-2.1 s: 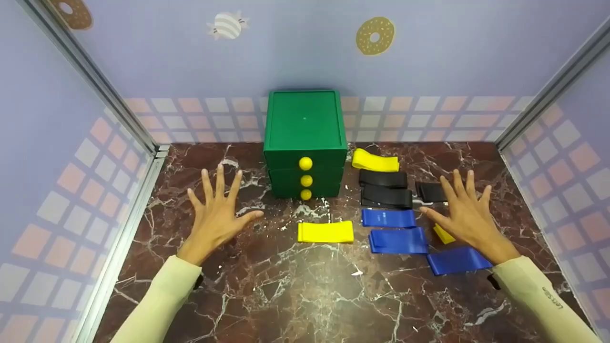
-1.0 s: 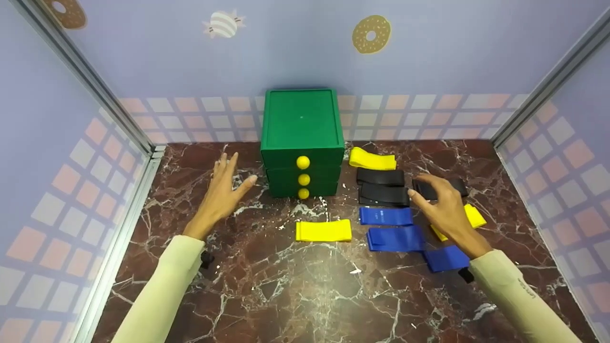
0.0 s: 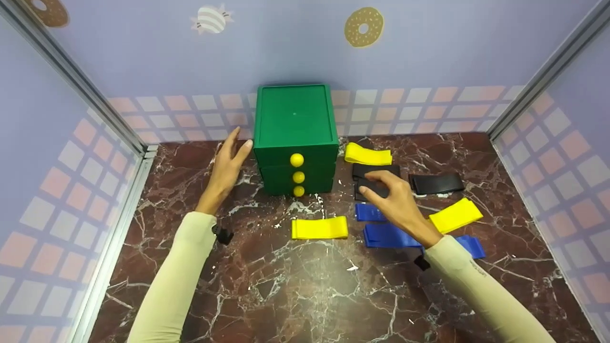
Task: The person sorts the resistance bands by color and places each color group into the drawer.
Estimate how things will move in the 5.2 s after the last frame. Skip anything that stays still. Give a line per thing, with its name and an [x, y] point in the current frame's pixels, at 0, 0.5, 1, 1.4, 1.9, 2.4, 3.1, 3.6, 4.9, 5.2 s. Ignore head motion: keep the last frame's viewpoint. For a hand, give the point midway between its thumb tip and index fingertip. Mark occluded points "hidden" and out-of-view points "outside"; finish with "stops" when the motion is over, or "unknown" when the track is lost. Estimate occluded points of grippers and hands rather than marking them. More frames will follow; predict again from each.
green drawer with yellow knob: [296, 154] [296, 154] [296, 154] [296, 154] [298, 154] [298, 154] [298, 169] [299, 181] [302, 189] [302, 189]
left hand: [241, 131] [251, 124] stops
right hand: [359, 179] [331, 174] [308, 169] [298, 163] [290, 160] [290, 161] [291, 177] [293, 191] [318, 214] [334, 210]

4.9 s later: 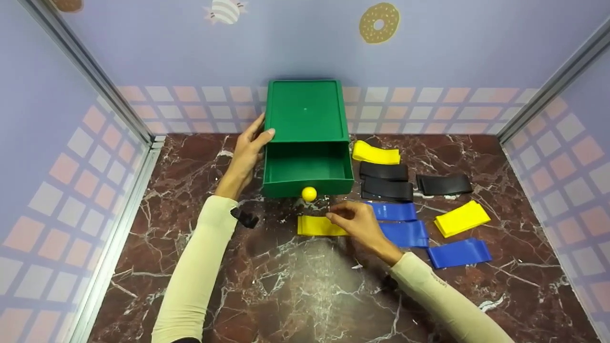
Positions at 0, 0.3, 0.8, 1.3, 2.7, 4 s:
yellow resistance band: [324, 226] [324, 226] [324, 226] [325, 225] [363, 198] [348, 126]
right hand: [325, 210] [340, 207] [350, 209] [346, 213] [372, 188] [356, 105]

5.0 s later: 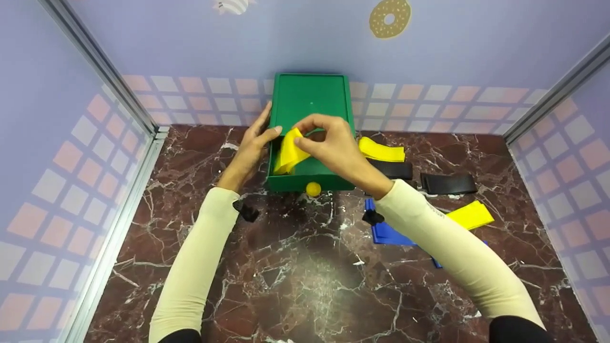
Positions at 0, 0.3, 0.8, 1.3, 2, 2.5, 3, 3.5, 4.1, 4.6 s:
yellow resistance band: [291, 152] [304, 160] [318, 162] stops
yellow resistance band: [382, 151] [382, 151] [382, 151] [382, 151] [382, 151] [382, 151] [375, 149] [379, 149] [384, 147] [391, 139]
right hand: [291, 133] [313, 140] [331, 143] [349, 136] [383, 135] [396, 144] [398, 154] [397, 156] [398, 148] [403, 135]

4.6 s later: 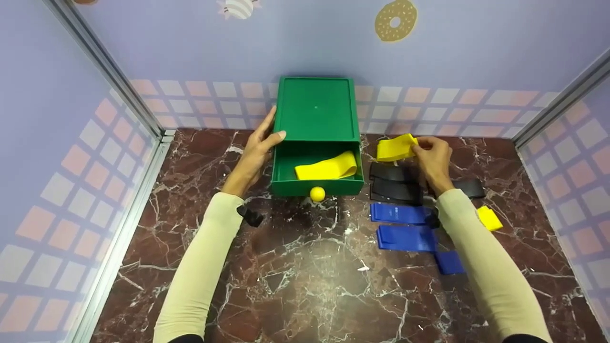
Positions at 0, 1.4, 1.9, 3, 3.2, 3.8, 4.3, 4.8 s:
yellow resistance band: [396, 148] [392, 128] [367, 128] [290, 151] [291, 156] [309, 163] [318, 165] [322, 165]
right hand: [409, 139] [406, 112] [376, 109] [295, 133] [294, 138] [324, 145] [340, 146] [377, 149]

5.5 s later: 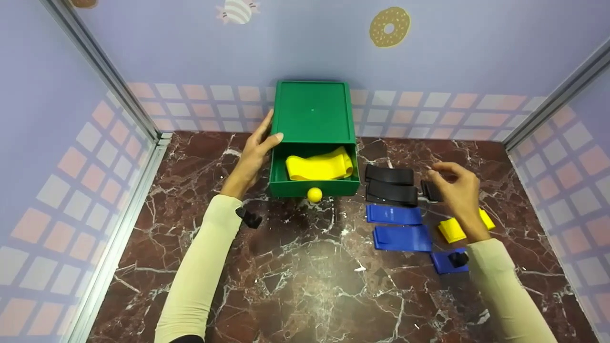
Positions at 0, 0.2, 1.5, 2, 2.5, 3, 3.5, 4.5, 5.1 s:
yellow resistance band: [457, 229] [457, 229] [467, 225] [469, 227] [473, 221] [479, 199] [454, 173] [397, 138] [365, 134]
right hand: [428, 164] [439, 168] [481, 206] [481, 215] [483, 202] [480, 182] [451, 158] [399, 122] [366, 118]

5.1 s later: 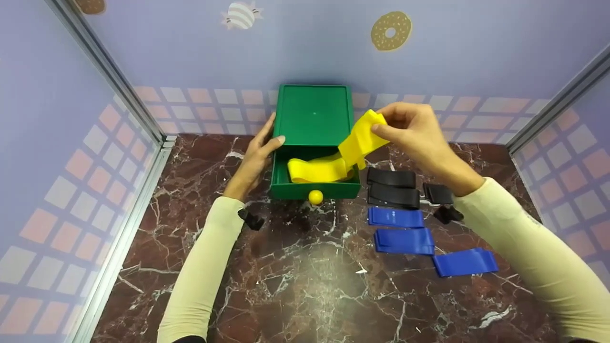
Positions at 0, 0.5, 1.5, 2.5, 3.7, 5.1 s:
yellow resistance band: [363, 139] [325, 142] [296, 154] [316, 167] stops
right hand: [367, 122] [332, 123] [295, 138] [334, 147] [335, 172] [316, 198]

